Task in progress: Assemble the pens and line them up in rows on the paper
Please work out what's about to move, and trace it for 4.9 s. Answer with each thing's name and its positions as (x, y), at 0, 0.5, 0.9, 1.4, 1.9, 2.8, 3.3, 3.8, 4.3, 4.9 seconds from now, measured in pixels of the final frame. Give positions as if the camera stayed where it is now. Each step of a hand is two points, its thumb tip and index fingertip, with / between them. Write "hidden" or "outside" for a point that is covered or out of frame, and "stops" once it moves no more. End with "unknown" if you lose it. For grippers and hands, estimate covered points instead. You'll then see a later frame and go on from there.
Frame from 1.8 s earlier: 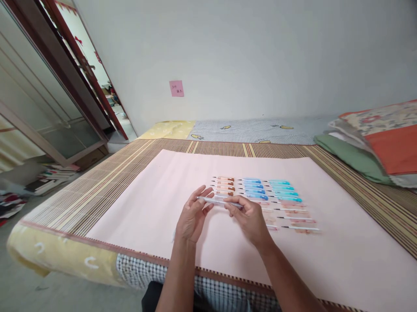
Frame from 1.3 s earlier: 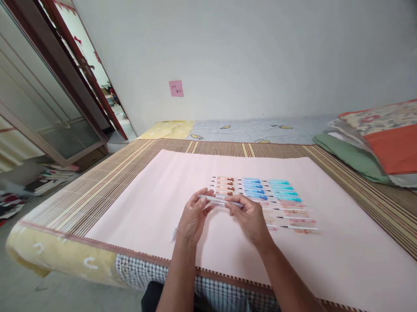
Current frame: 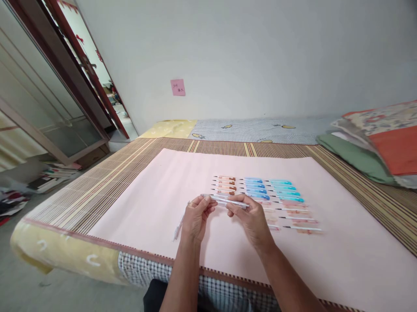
translucent white gel pen: (225, 200) (226, 200) (219, 198) (214, 205) (208, 219) (202, 230) (193, 226) (197, 222) (197, 226) (194, 228)
left hand: (211, 195)/(211, 198) (212, 197)/(210, 199) (205, 194)/(203, 198) (205, 194)/(202, 199) (205, 197)/(202, 206) (180, 209)/(179, 214) (176, 219)/(177, 219) (179, 224)/(180, 223) stops
right hand: (227, 203)/(229, 201) (228, 203)/(229, 199) (242, 194)/(226, 194) (232, 201)/(224, 207) (208, 223)/(211, 222) (206, 226)/(208, 224) (201, 233)/(191, 219) (193, 240)/(178, 234) (189, 244)/(185, 238) (187, 243)/(190, 229)

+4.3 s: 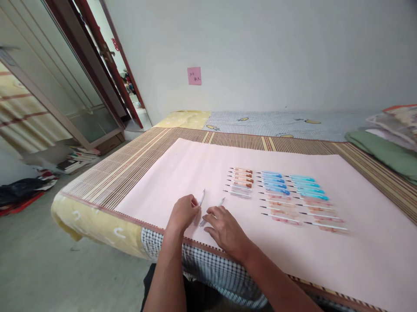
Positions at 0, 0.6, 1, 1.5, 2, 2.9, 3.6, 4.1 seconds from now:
translucent white gel pen: (214, 211) (210, 214) (206, 211) (204, 210) (203, 209) stops
right hand: (206, 228)/(202, 222) (204, 226)/(207, 213) (202, 223)/(202, 214) (205, 223)/(198, 214) stops

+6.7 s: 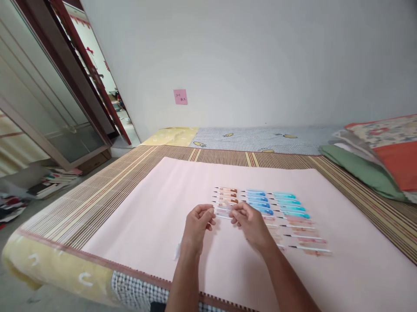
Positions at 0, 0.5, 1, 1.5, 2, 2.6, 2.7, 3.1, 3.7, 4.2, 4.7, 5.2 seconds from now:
translucent white pen barrel: (222, 211) (198, 220) (194, 223) (196, 224) (197, 227) (198, 228) (198, 228) (199, 229) (202, 230) (215, 237) (193, 230) (202, 232)
white pen refill with black tip: (223, 217) (223, 217) (223, 217) (223, 217) (223, 217) (221, 225) (222, 229) (223, 230) (223, 230) (221, 229) (220, 229) (229, 205)
translucent pen grip tip: hidden (223, 213) (223, 213) (223, 213) (223, 213) (223, 213) (223, 213) (223, 213) (223, 216) (220, 213) (187, 205) (200, 207)
left hand: (215, 209)/(213, 208) (194, 204)/(195, 205) (185, 205)/(191, 208) (187, 204)/(196, 200) (191, 212)/(192, 204) (192, 211)/(192, 206) (192, 211)/(191, 206) (192, 210)/(193, 207) (199, 208)/(199, 208) (217, 211)/(217, 211) (183, 203)/(185, 210) (194, 203)/(194, 212)
right hand: (230, 210)/(231, 212) (233, 214)/(228, 216) (234, 220)/(231, 224) (235, 221)/(233, 227) (235, 221)/(232, 223) (235, 224)/(232, 229) (234, 222)/(233, 227) (235, 219)/(232, 222) (233, 221)/(231, 222) (229, 216)/(225, 215) (232, 230)/(229, 234) (236, 207)/(236, 208)

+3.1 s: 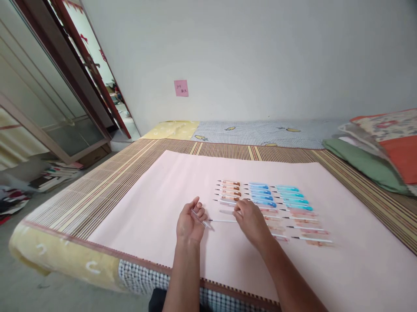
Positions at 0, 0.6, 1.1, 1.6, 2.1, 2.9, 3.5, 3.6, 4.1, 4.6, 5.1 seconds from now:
translucent white pen barrel: (203, 220) (206, 221) (220, 228) (197, 221) (205, 223) (209, 226) (212, 224) (214, 224) (217, 225) (212, 218) (232, 198)
white pen refill with black tip: (225, 221) (225, 221) (224, 221) (223, 220) (233, 197) (236, 197) (225, 199) (226, 200) (227, 199) (215, 191) (211, 191)
translucent pen grip tip: (227, 205) (226, 208) (225, 205) (191, 197) (203, 199) (209, 200) (209, 199) (210, 201) (212, 201) (203, 196) (200, 196)
left hand: (196, 202)/(197, 199) (202, 200)/(202, 200) (221, 202)/(221, 203) (186, 196)/(188, 202) (198, 195)/(198, 204) (205, 194)/(202, 204) (211, 198)/(210, 197) (213, 200)/(212, 197) (216, 201)/(214, 197) (201, 196)/(201, 196) (196, 195)/(197, 196)
right hand: (237, 211)/(235, 213) (236, 213)/(234, 213) (233, 207)/(230, 206) (235, 221)/(232, 225) (240, 199)/(240, 200) (246, 195)/(246, 197) (238, 196)/(230, 196) (238, 196)/(231, 201) (241, 194)/(232, 196) (213, 221)/(216, 216) (239, 196)/(239, 199)

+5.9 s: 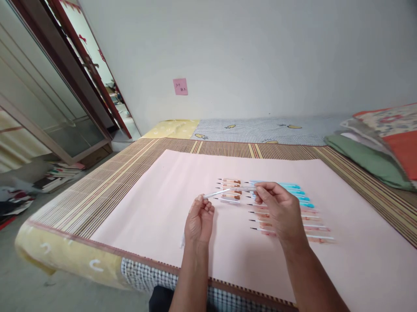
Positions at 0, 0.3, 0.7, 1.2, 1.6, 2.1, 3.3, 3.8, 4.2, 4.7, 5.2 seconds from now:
translucent white pen barrel: (248, 189) (246, 191) (234, 195) (232, 197) (232, 196) (229, 198) (227, 197) (226, 197) (225, 197) (225, 196) (221, 197)
left hand: (202, 194)/(202, 196) (203, 195)/(202, 197) (207, 195)/(206, 202) (214, 200)/(208, 192) (211, 197)/(209, 197) (211, 198)/(208, 194) (213, 198)/(210, 193) (209, 194)/(208, 197) (214, 197)/(212, 193) (208, 194)/(207, 197) (205, 194)/(203, 197)
right hand: (258, 188)/(256, 188) (256, 189)/(253, 188) (246, 194)/(245, 192) (243, 194)/(243, 197) (241, 194)/(239, 196) (236, 195)/(236, 198) (238, 194)/(237, 198) (235, 195)/(234, 199) (238, 194)/(237, 199) (235, 195)/(235, 198) (239, 193)/(232, 197)

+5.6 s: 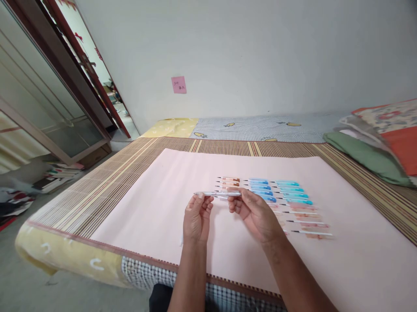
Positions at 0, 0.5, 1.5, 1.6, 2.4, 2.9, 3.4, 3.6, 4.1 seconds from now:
translucent white pen barrel: (219, 194) (216, 202) (204, 226) (199, 226) (198, 226) (199, 226) (198, 226) stops
left hand: (204, 193)/(202, 196) (203, 193)/(201, 197) (169, 196)/(170, 201) (170, 198)/(171, 203) (179, 204)/(178, 212) (180, 205)/(179, 214) (185, 209)/(182, 218) stops
right hand: (241, 190)/(230, 191) (235, 197)/(226, 203) (200, 228)/(207, 207) (200, 229)/(205, 207) (200, 235)/(195, 237) (199, 241)/(197, 240) (196, 240)/(194, 246) (199, 234)/(196, 231) (201, 234)/(192, 225)

